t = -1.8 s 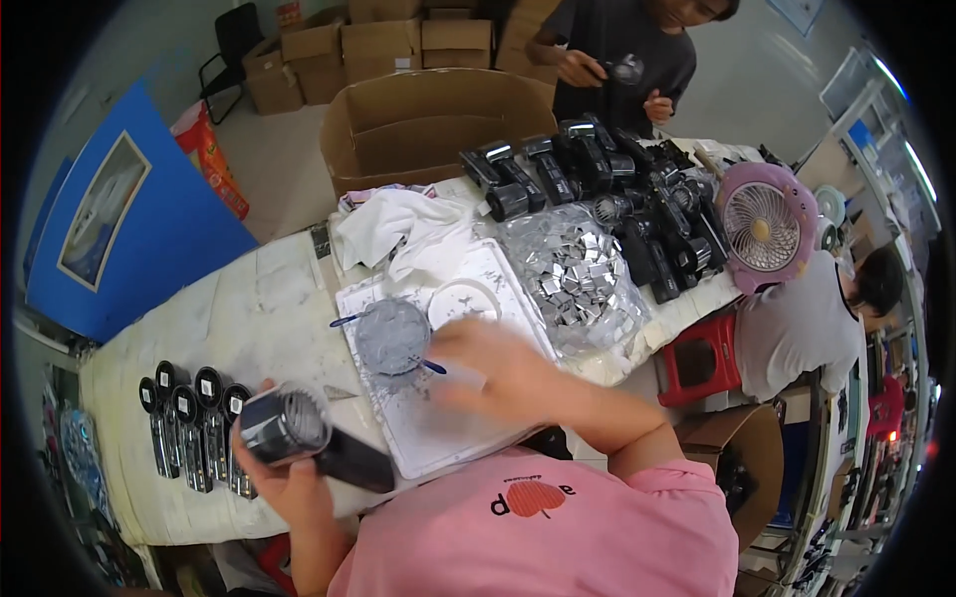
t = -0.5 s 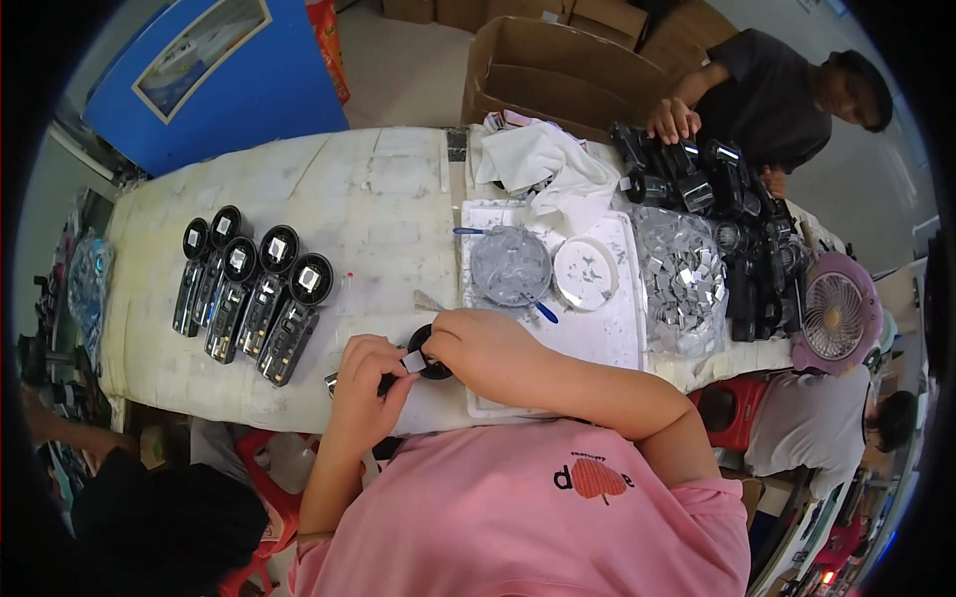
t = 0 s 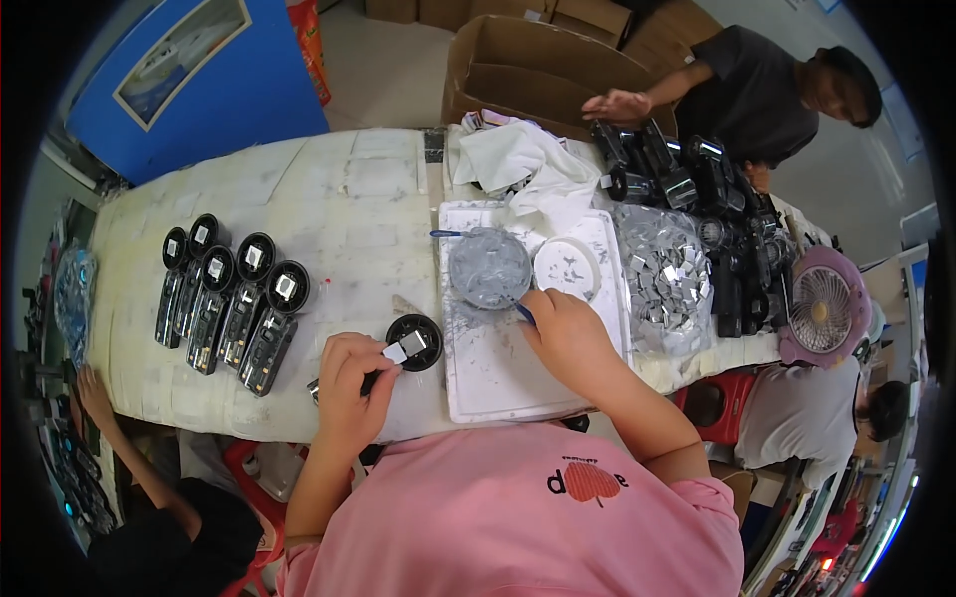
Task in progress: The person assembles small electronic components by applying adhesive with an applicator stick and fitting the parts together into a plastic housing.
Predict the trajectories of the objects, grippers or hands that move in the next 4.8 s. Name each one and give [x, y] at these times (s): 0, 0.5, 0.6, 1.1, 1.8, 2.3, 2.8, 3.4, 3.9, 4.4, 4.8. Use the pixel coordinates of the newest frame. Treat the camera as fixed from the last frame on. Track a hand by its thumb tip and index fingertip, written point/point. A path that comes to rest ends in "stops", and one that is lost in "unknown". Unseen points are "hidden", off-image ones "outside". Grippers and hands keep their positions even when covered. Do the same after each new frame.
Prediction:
black handheld fan housing: [379, 363] [381, 363] [381, 364] [378, 364] [377, 364] [380, 362] [379, 361] [380, 361] [378, 363] [384, 362] [349, 346]
blue-handled applicator stick: [523, 310] [519, 333] [500, 341] [460, 351] [546, 299] [550, 316] [542, 305] [514, 330] [525, 328] [454, 353] [528, 312]
left hand: [393, 372]/[387, 364] [390, 374]/[389, 359] [391, 374]/[389, 359] [398, 367]/[380, 362] [398, 368]/[372, 367] [395, 368]/[373, 364] [394, 368]/[374, 364] [400, 363]/[379, 358] [411, 361]/[416, 345] [394, 387]/[382, 356] [367, 367]/[350, 342]
right hand: [527, 329]/[530, 309] [538, 347]/[535, 339] [520, 354]/[515, 344] [481, 364]/[476, 354] [546, 320]/[546, 309] [562, 336]/[562, 330] [557, 325]/[559, 319] [524, 346]/[525, 332] [538, 343]/[539, 329] [472, 380]/[462, 369] [536, 333]/[536, 326]

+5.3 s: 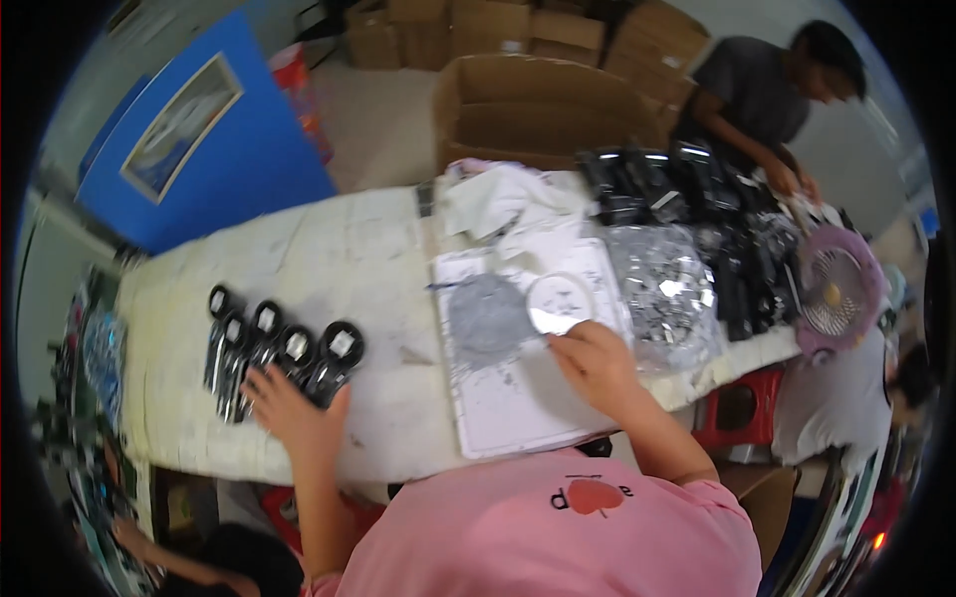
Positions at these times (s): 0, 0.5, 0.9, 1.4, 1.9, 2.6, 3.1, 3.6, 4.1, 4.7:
black handheld fan housing: [327, 373] [274, 349] [272, 349] [281, 355] stops
black handheld fan housing: [657, 185] [657, 185] [635, 172] [532, 368] [472, 460] [486, 459] [491, 453] [423, 416] [394, 406] [360, 409]
left hand: [340, 390]/[263, 365] [284, 366]/[225, 355] [275, 381]/[223, 361] [354, 401]/[361, 367] [428, 416]/[485, 396] [444, 463]/[484, 388] [469, 470]/[501, 406] [415, 418]/[430, 367] [391, 406]/[388, 368] [380, 426]/[350, 366]
right hand: [556, 353]/[554, 343] [581, 297]/[585, 254] [639, 214]/[657, 167] [608, 381]/[579, 314] [550, 460]/[482, 395] [529, 485]/[470, 429] [540, 465]/[485, 409] [585, 399]/[562, 345] [574, 404]/[550, 368] [615, 393]/[600, 373]

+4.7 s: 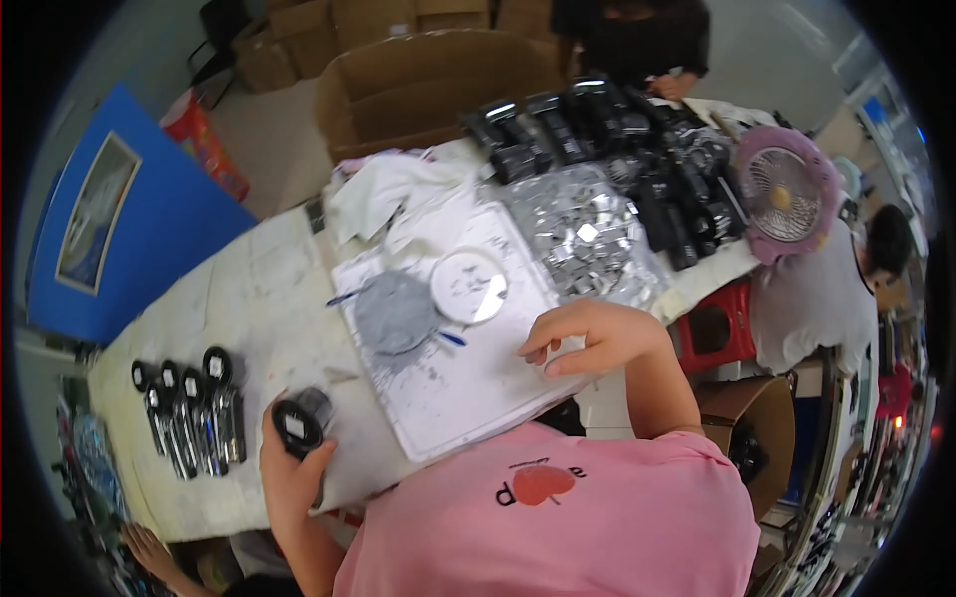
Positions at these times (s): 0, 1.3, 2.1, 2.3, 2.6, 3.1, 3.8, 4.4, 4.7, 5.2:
black handheld fan housing: [303, 436] [245, 467] [332, 418] [332, 426] [328, 428] [330, 413] [333, 413] [335, 411] [330, 414] [328, 416]
blue-handled applicator stick: [448, 337] [448, 337] [448, 337] [448, 337] [448, 337] [457, 335] [449, 350] [366, 409] [408, 376] [450, 338]
small square metal plate: hidden [579, 230] [406, 366] [349, 409] [343, 402] [335, 391] [335, 391] [335, 391] [335, 391] hidden
left hand: [330, 446]/[287, 395] [216, 455]/[224, 411] [352, 424]/[336, 412] [346, 427]/[335, 424] [346, 428]/[333, 427] [344, 417]/[332, 415] [341, 422]/[329, 410] [350, 415]/[320, 424] [345, 416]/[317, 417] [351, 407]/[349, 389]
right hand: [552, 361]/[530, 343] [580, 236]/[581, 221] [420, 368]/[410, 359] [378, 405]/[366, 398] [372, 414]/[350, 410] [462, 347]/[459, 321] [471, 361]/[465, 352] [392, 417]/[386, 411] [429, 389]/[421, 384] [473, 345]/[468, 338]

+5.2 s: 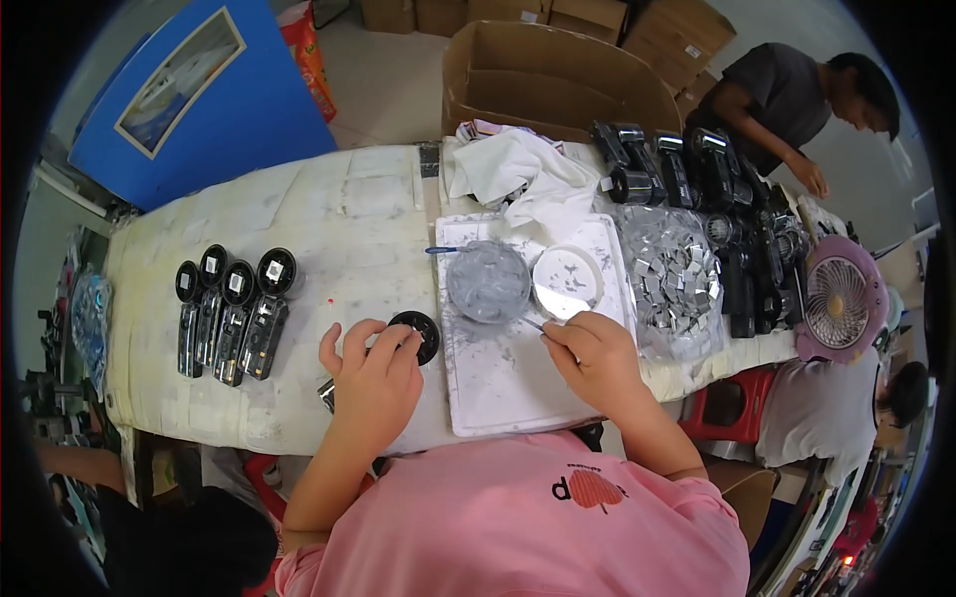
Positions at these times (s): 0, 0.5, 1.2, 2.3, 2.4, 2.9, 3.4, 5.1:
black handheld fan housing: [381, 363] [389, 361] [351, 335] [226, 296] [225, 296] [227, 289] [226, 295] [229, 309]
black handheld fan housing: [621, 167] [621, 167] [621, 167] [621, 167] [621, 167] [621, 167] [614, 161] [393, 392]
blue-handled applicator stick: [535, 325] [483, 357] [527, 305] [536, 303] [532, 313] [537, 324] stops
left hand: [407, 361]/[414, 342] [407, 385]/[381, 337] [367, 359]/[330, 322] [236, 299]/[187, 299] [233, 297]/[184, 298] [230, 297]/[196, 296] [212, 305]/[196, 294] [388, 432]/[371, 390]
right hand: [552, 339]/[552, 331] [504, 372]/[493, 355] [541, 327]/[531, 314] [554, 330]/[549, 316] [542, 338]/[535, 322] [589, 231]/[601, 223] [601, 189]/[606, 174] [611, 275]/[617, 271]

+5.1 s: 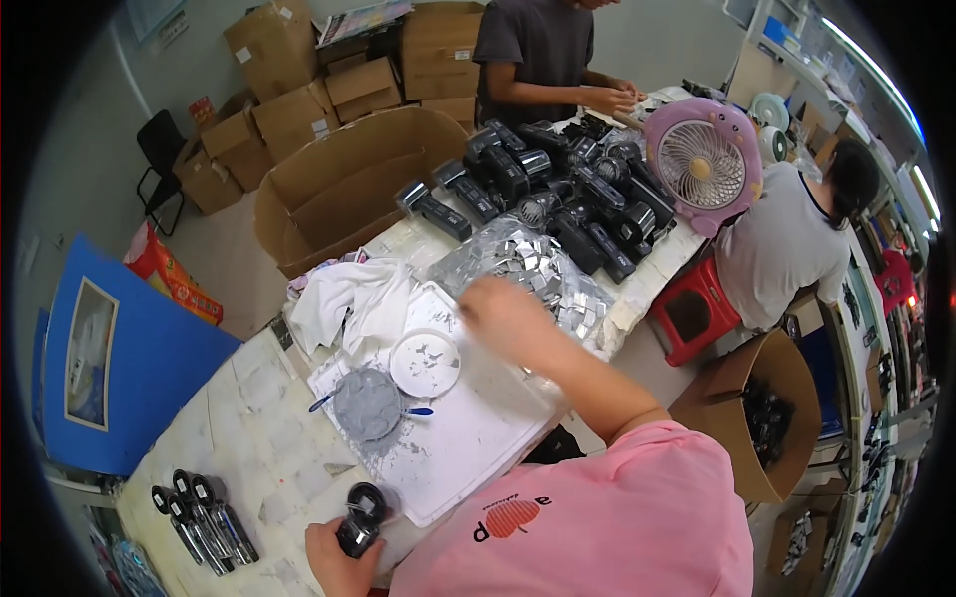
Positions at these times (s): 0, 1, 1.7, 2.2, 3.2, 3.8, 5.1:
black handheld fan housing: [360, 521] [349, 523] [351, 522] [322, 502] stops
blue-handled applicator stick: [417, 412] [417, 412] [417, 412] [416, 408] [420, 418] [360, 479] [402, 434]
small square metal plate: hidden [368, 470] [327, 482] [302, 489] [302, 489] [302, 489] hidden
left hand: [383, 549]/[347, 528] [373, 513]/[356, 504] [359, 527]/[349, 519] [331, 506]/[322, 501] [338, 506]/[324, 496] [347, 494]/[322, 492] [349, 487]/[341, 468]
right hand: [458, 329]/[464, 320] [416, 445]/[400, 440] [381, 513]/[370, 506] [440, 423]/[420, 400] [438, 424]/[437, 419] [386, 481]/[375, 476] [414, 439]/[404, 429]

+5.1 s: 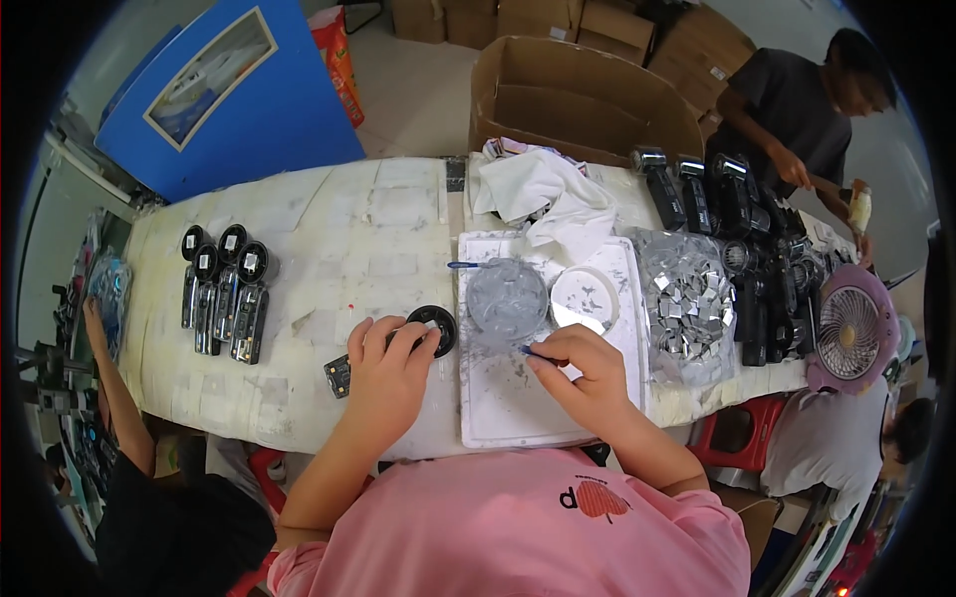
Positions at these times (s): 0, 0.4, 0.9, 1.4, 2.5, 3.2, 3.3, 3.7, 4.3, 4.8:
black handheld fan housing: [393, 351] [395, 351] [397, 348] [306, 315] [287, 323] [287, 311] stops
black handheld fan housing: [659, 187] [659, 187] [659, 187] [659, 187] [656, 183] [644, 180] stops
blue-handled applicator stick: [527, 351] [467, 345] [456, 351] [548, 319] [534, 346] stops
left hand: [421, 359]/[431, 337] [418, 370]/[394, 327] [417, 369]/[394, 329] [330, 330]/[293, 300] [338, 331]/[305, 286] [332, 326]/[319, 292] stops
right hand: [536, 363]/[538, 349] [498, 364]/[495, 352] [474, 383]/[473, 372] [559, 340]/[559, 333] [633, 210]/[653, 167] [641, 204]/[654, 174] [640, 203]/[653, 173] [640, 203]/[651, 174] stops

